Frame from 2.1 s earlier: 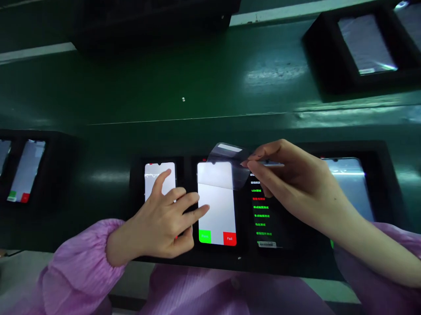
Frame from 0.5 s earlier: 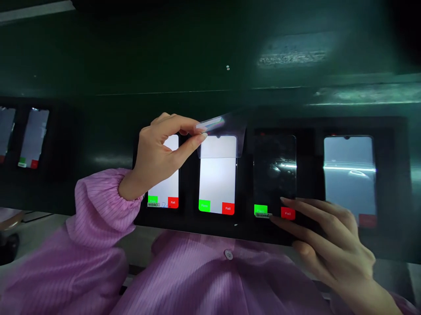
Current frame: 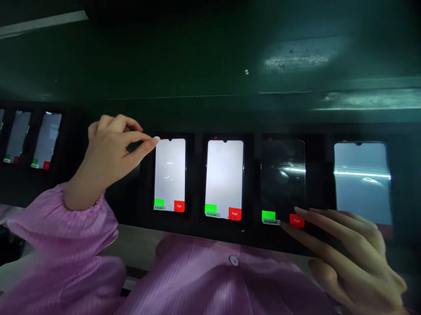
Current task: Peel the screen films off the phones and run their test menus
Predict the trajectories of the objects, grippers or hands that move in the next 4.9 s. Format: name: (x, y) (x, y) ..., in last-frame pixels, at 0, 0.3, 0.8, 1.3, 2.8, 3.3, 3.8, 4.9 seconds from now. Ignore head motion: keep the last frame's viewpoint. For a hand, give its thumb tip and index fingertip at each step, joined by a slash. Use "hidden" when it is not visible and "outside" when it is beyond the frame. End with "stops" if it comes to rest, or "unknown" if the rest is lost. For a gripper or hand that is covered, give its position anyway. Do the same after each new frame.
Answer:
clear screen film with label: (170, 175) (170, 175) (170, 175) (170, 175) (170, 177) (177, 126) (179, 122) (169, 177)
left hand: (163, 149)/(161, 146) (166, 143)/(167, 140) (180, 140)/(184, 142) (166, 138)/(167, 143) (148, 149)/(157, 149) (160, 142)/(166, 140) (135, 172)/(148, 169) (179, 215)/(184, 204)
right hand: (305, 249)/(288, 227) (265, 252)/(245, 220) (208, 228)/(210, 208) (199, 214)/(202, 204) unknown

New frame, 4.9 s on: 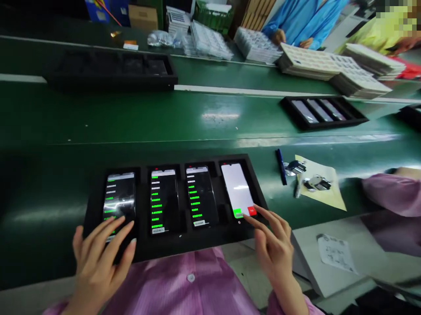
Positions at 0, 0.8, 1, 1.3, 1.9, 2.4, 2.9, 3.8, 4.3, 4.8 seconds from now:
left hand: (128, 239)/(131, 223) (124, 230)/(117, 213) (132, 217)/(126, 203) (158, 208)/(154, 191) (110, 218)/(95, 200) (154, 221)/(151, 201) (104, 258)/(103, 235) (149, 247)/(148, 222) (121, 220)/(112, 197) (97, 223)/(84, 208)
right hand: (256, 223)/(242, 213) (249, 198)/(245, 188) (234, 189)/(230, 181) (216, 194)/(212, 185) (259, 194)/(256, 178) (208, 211)/(208, 192) (242, 228)/(234, 216) (215, 231)/(213, 212) (243, 206)/(237, 189) (250, 214)/(244, 199)

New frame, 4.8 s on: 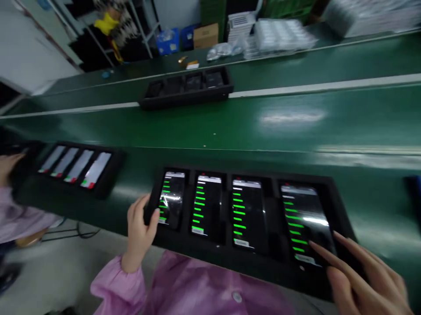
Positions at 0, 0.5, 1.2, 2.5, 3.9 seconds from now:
left hand: (155, 211)/(149, 197) (161, 219)/(158, 207) (161, 225)/(163, 211) (161, 226)/(163, 213) (164, 221)/(159, 205)

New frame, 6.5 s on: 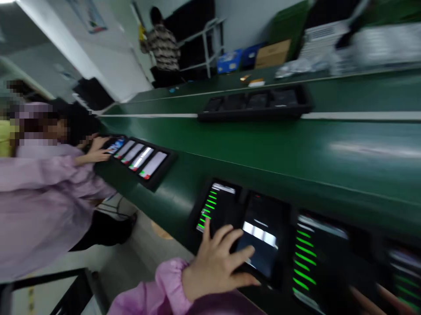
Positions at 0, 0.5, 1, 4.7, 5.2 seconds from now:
black tray of four phones: (291, 252) (291, 252) (291, 252) (287, 203) (272, 237)
left hand: (259, 285)/(253, 249) (232, 245)/(226, 214) (215, 246)/(211, 216) (220, 166)/(224, 171) (218, 169)/(216, 170)

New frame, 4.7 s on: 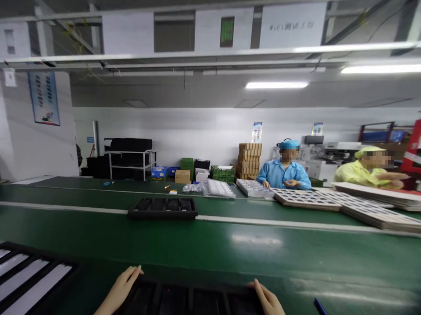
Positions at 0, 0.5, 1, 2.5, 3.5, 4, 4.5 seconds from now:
black tray of four phones: (192, 303) outside outside outside stops
left hand: (140, 268)/(143, 277) (137, 274)/(135, 276) outside outside outside (129, 304)/(133, 287) outside/(166, 308)
right hand: (253, 280)/(248, 291) (245, 279)/(246, 289) outside outside outside (240, 314)/(240, 306) outside/(197, 311)

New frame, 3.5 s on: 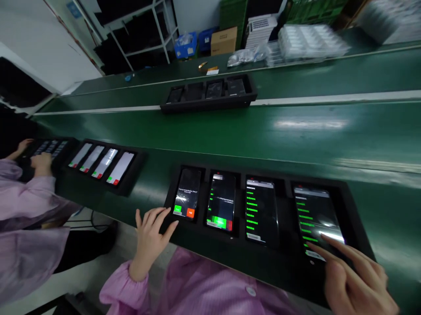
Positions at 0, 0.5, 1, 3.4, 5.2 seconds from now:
black tray of four phones: (99, 162) (99, 162) (99, 162) (99, 162) (215, 202)
left hand: (172, 220)/(170, 209) (188, 182)/(188, 172) (222, 192)/(221, 185) (184, 179)/(181, 169) (161, 197)/(154, 180)
right hand: (328, 261)/(308, 245) (318, 201)/(311, 190) (254, 196)/(254, 190) (231, 217)/(218, 207) outside

